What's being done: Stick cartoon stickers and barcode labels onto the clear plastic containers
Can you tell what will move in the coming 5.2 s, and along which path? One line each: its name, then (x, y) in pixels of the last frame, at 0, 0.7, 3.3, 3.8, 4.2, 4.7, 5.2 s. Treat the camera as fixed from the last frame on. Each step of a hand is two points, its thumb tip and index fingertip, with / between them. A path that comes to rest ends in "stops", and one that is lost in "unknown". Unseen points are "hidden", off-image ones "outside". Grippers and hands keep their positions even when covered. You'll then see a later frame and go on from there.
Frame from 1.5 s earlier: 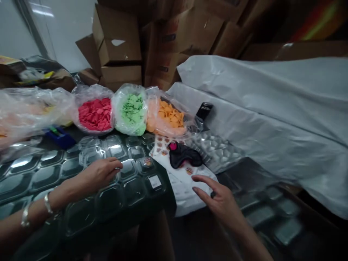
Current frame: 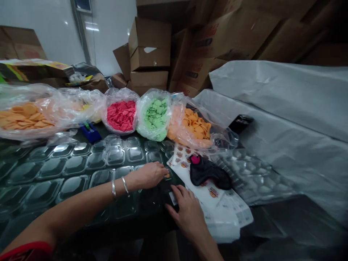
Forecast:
white barcode label sheet: (220, 221) (220, 221) (242, 256) (225, 227) (215, 211) stops
white barcode label: hidden hidden hidden hidden hidden (211, 220) (175, 175)
left hand: (163, 175)/(165, 177) (198, 172)/(200, 178) (200, 223)/(195, 220) (199, 199)/(196, 201) (207, 189)/(202, 192) (202, 212)/(204, 206) (171, 171)/(172, 174)
right hand: (170, 205)/(171, 188) (253, 224)/(252, 219) unknown

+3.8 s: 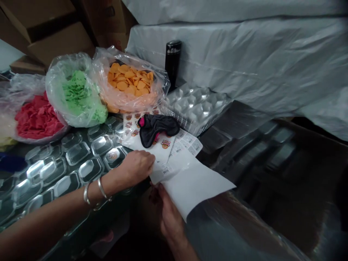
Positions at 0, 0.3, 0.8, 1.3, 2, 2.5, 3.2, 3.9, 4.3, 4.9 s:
white barcode label: hidden hidden (141, 186) (97, 163) (105, 129) (121, 131) stops
left hand: (148, 162)/(147, 165) (138, 153)/(137, 159) (133, 181)/(139, 172) (97, 158)/(104, 158) (102, 130)/(109, 131) (113, 129)/(121, 131) (115, 130)/(123, 132) (121, 129)/(125, 128) (163, 161)/(167, 150) (161, 148)/(162, 150)

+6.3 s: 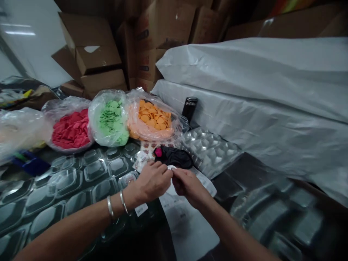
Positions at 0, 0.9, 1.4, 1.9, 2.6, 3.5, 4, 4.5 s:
clear plastic clamshell container: (133, 191) (133, 191) (133, 191) (133, 191) (133, 191) (146, 161) (139, 153) (137, 151)
cartoon sticker: (129, 182) (129, 182) (129, 182) (129, 182) (129, 182) (140, 151) (133, 146) (133, 144)
cartoon sticker: hidden (129, 144) (132, 144) (132, 146) hidden (114, 148) hidden hidden
left hand: (168, 177)/(167, 179) (129, 144)/(128, 145) (131, 145)/(130, 146) (130, 146)/(130, 147) (126, 145)/(129, 142) (91, 170)/(97, 169) (102, 167)/(107, 167) (178, 206)/(180, 212)
right hand: (174, 169)/(178, 183) (141, 163)/(140, 150) (144, 163)/(141, 152) (145, 164)/(142, 154) (134, 158)/(135, 146) (144, 173)/(142, 160) (140, 158)/(142, 146) outside

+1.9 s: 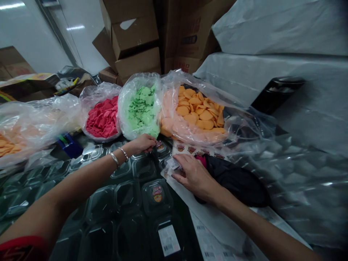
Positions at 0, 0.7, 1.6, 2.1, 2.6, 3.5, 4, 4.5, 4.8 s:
clear plastic clamshell container: (163, 216) (163, 216) (180, 176) (168, 158) (166, 154) stops
cartoon sticker: (157, 194) (157, 194) (172, 159) (161, 146) (161, 144) stops
white barcode label sheet: (220, 245) (220, 245) (220, 245) (220, 245) (220, 245) outside outside outside outside
cartoon sticker: (160, 146) hidden (138, 156) hidden hidden hidden hidden hidden hidden
left hand: (157, 146)/(157, 148) (153, 145)/(156, 141) (107, 180)/(115, 178) (122, 176)/(128, 174) outside outside (228, 251)/(232, 257) outside outside
right hand: (175, 174)/(172, 159) (162, 164)/(164, 148) (177, 200)/(176, 179) (171, 170)/(175, 154) outside outside outside outside outside

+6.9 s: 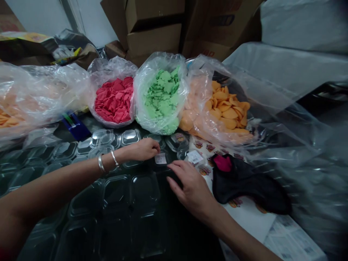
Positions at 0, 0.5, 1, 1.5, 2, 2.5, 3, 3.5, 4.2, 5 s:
black and pink eye mask: (250, 183) (250, 183) (251, 182) (246, 172) (242, 163) stops
cartoon sticker sheet: (242, 215) (242, 215) (238, 213) (235, 198) (236, 204) (245, 221) (242, 234) (246, 255) (232, 243) (232, 243)
cartoon sticker: hidden hidden hidden hidden hidden (252, 241) outside outside (217, 234) (170, 183)
left hand: (154, 152)/(160, 156) (157, 156)/(159, 160) (220, 208)/(221, 214) (223, 219)/(234, 223) outside/(257, 240) (245, 252)/(255, 246) (236, 260)/outside outside (233, 208)/(226, 209) (162, 164)/(169, 177)
right hand: (170, 177)/(165, 168) (159, 176)/(158, 163) (248, 208)/(240, 204) unknown

